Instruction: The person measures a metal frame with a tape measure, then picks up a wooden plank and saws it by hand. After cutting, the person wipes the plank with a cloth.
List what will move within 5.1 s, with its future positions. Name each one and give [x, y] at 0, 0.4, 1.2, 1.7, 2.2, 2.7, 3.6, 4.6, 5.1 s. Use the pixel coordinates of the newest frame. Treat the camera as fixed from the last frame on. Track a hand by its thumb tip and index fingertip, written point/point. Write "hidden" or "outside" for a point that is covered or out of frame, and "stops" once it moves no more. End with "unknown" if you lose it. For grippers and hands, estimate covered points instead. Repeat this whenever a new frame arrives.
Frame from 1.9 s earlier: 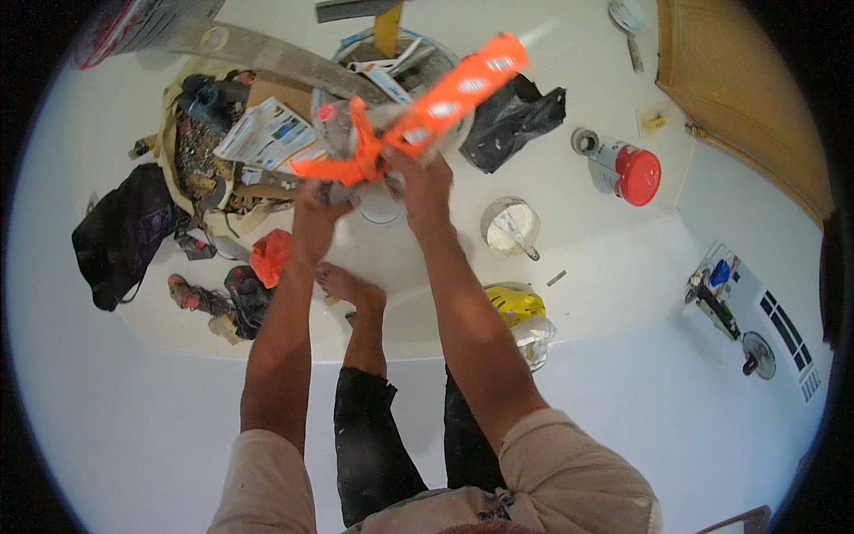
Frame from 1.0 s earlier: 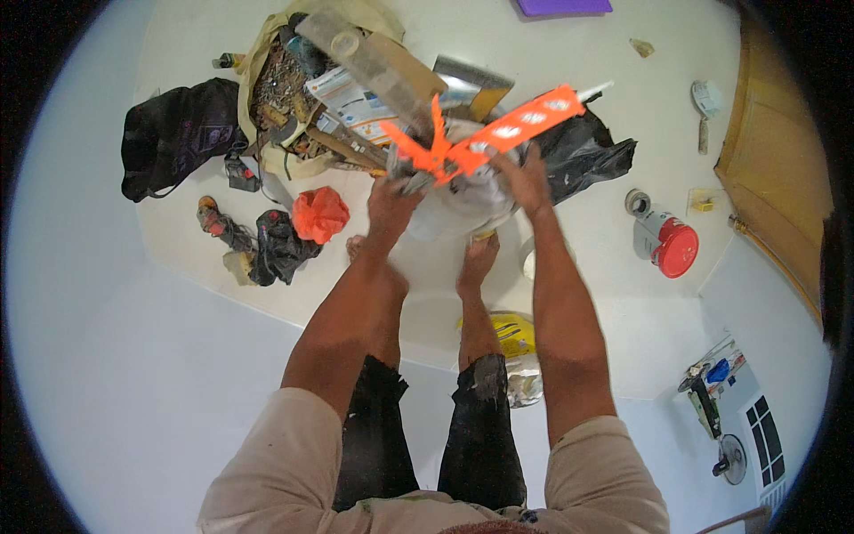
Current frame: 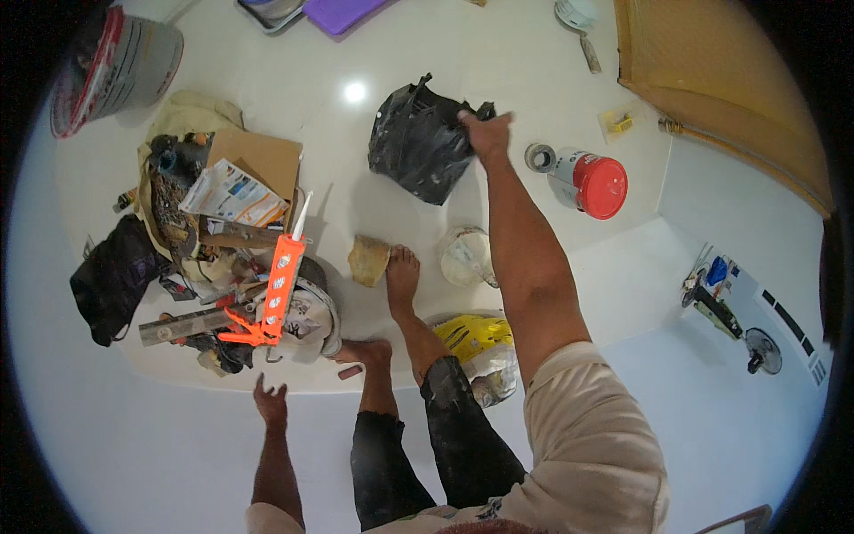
black plastic bag with red-capped bottle: [424, 139] [421, 145] [381, 234] [353, 234] [360, 221] [352, 210] [343, 222] [343, 222] hidden
left hand: [284, 385]/[260, 370] [331, 359]/[323, 341] [343, 235]/[345, 225] [309, 227]/[303, 213] [314, 212]/[309, 206] [317, 220]/[307, 211] [393, 461]/[364, 420] [332, 450]/[327, 438] [666, 348]/[647, 339]
right hand: [464, 114]/[498, 118] [392, 212]/[401, 225] [348, 302]/[355, 308] [381, 273]/[395, 263] [322, 233]/[331, 218] [309, 234]/[315, 218] [481, 419]/[465, 419] [556, 444]/[552, 438] [643, 364]/[640, 360]

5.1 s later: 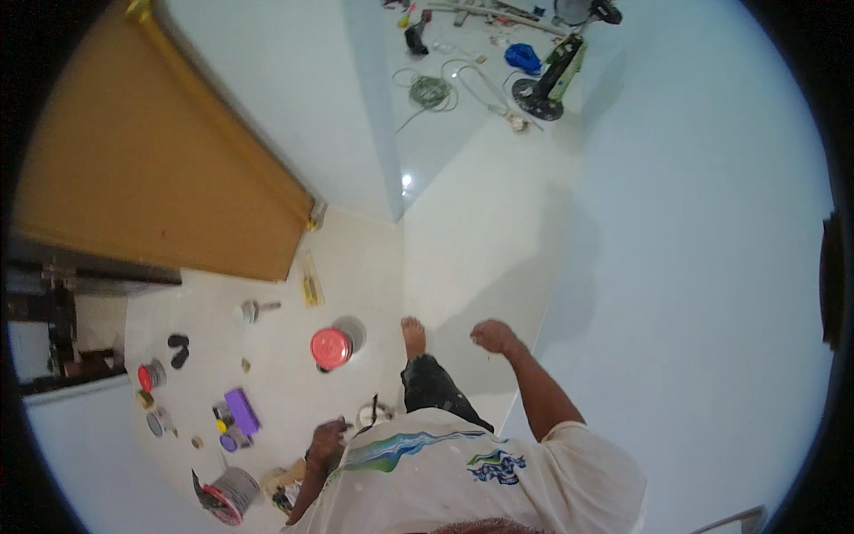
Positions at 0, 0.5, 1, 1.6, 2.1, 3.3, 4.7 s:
olive-brown sandal: hidden hidden outside outside outside outside [329, 15]
left hand: [341, 422]/[346, 421] [387, 254]/[382, 261] [475, 72]/[479, 85] [406, 15]/[404, 22] [361, 4]/[358, 11] outside [321, 12]/[321, 13]
right hand: [474, 341]/[474, 339] [521, 343]/[520, 348] [552, 190]/[550, 195] [506, 86]/[510, 88] [474, 62]/[479, 65] outside outside

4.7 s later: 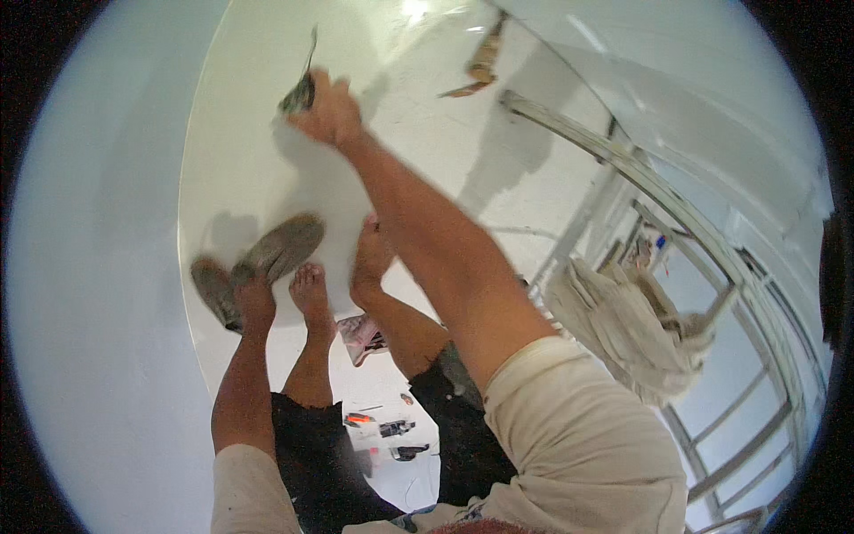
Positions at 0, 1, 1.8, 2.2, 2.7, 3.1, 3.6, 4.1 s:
green and black tape measure: [300, 96] [573, 519] outside outside outside [528, 531] [588, 459] [617, 428]
aluminium stepladder: [681, 294] [681, 294] [658, 358] [674, 306] [652, 218] hidden hidden hidden
olive-brown sandal: [282, 248] [274, 323] stops
left hand: [268, 284]/[262, 273] [638, 376]/[614, 330] [595, 390]/[584, 356] [561, 326]/[512, 214] [528, 246]/[502, 188] [57, 289]/[116, 221] [567, 514]/[568, 501] [678, 477]/[682, 466]
right hand: [287, 121]/[316, 72] [593, 524]/[595, 506] outside outside outside [551, 532]/[541, 522] [608, 454]/[595, 458] [633, 423]/[626, 423]

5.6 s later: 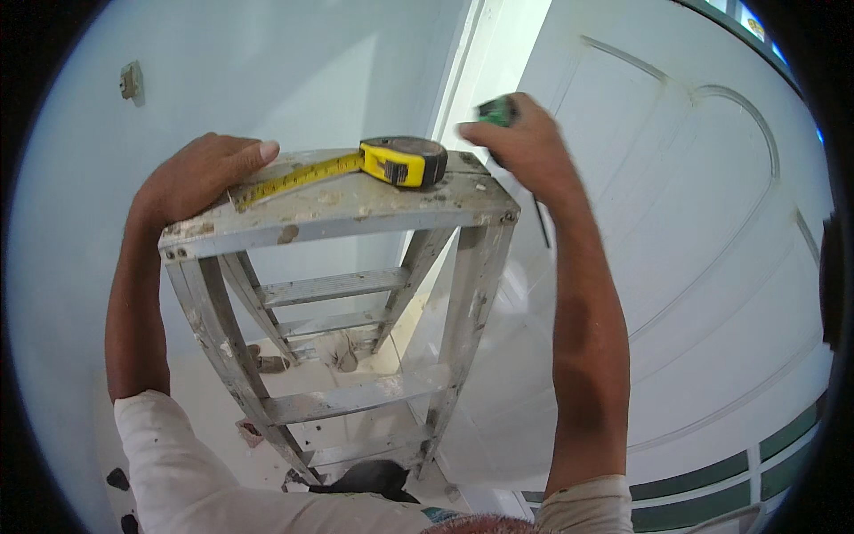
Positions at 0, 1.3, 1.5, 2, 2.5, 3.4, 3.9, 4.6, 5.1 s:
green and black tape measure: [498, 117] [441, 150] [439, 152] [473, 132] [764, 218] [670, 83] [671, 41] hidden hidden
left hand: [280, 141]/[249, 190] [261, 187]/[248, 201] [246, 226]/[239, 229] [257, 224]/[243, 240] [284, 244]/[265, 274] [647, 54]/[644, 94] [633, 23]/[613, 35] outside outside
right hand: [468, 132]/[498, 119] [424, 163]/[458, 125] [420, 170]/[453, 129] [450, 137]/[488, 122] [759, 183]/[727, 221] [663, 35]/[656, 113] outside/[663, 61] unknown

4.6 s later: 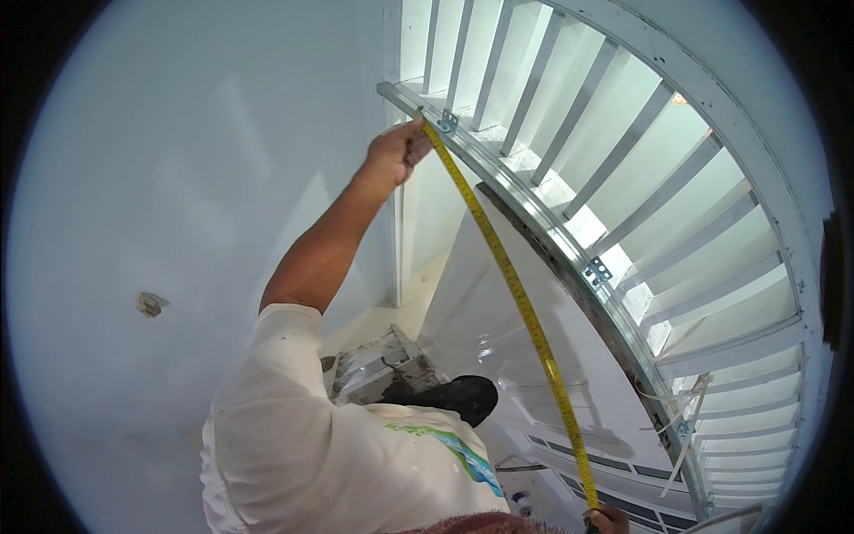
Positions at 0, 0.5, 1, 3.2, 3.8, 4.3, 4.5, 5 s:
green and black tape measure: [596, 523] [677, 500] [677, 477] [618, 468] [620, 466] [615, 462] [613, 455] [612, 454]
left hand: [425, 122]/[431, 126] [483, 123]/[491, 128] [481, 134]/[487, 128] [481, 116]/[487, 117] [490, 136]/[480, 127] [459, 108]/[468, 111] [449, 97]/[459, 100] [447, 94]/[457, 98]
right hand: [590, 514]/[587, 513] [689, 467]/[684, 468] [694, 455]/[697, 451] [654, 444]/[651, 449] [650, 447]/[648, 451] [654, 444]/[646, 451] [652, 436]/[644, 443] [651, 436]/[644, 443]

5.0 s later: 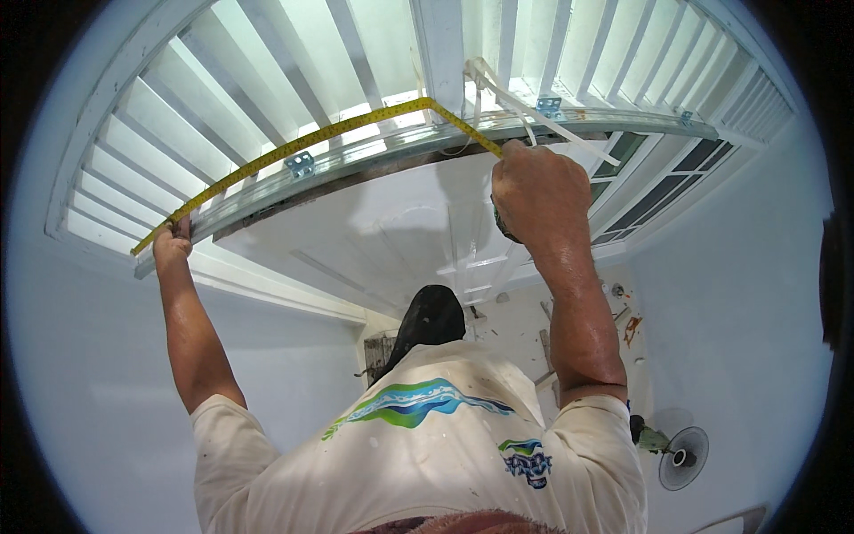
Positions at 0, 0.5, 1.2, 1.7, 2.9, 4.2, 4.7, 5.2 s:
green and black tape measure: [504, 220] [504, 218] [507, 217] [511, 214] [516, 216] [579, 302] [527, 325] [455, 310]
left hand: [167, 222]/[172, 215] [175, 218]/[180, 211] [171, 219]/[177, 212] [173, 219]/[179, 212] [175, 217]/[180, 210] [235, 268]/[246, 257] [341, 369]/[343, 370] [375, 399]/[384, 398]
right hand: [507, 165]/[516, 175] [511, 166]/[516, 173] [510, 163]/[518, 173] [512, 160]/[520, 168] [514, 159]/[522, 170] [549, 287]/[549, 289] [503, 317]/[511, 330] [420, 309]/[435, 317]

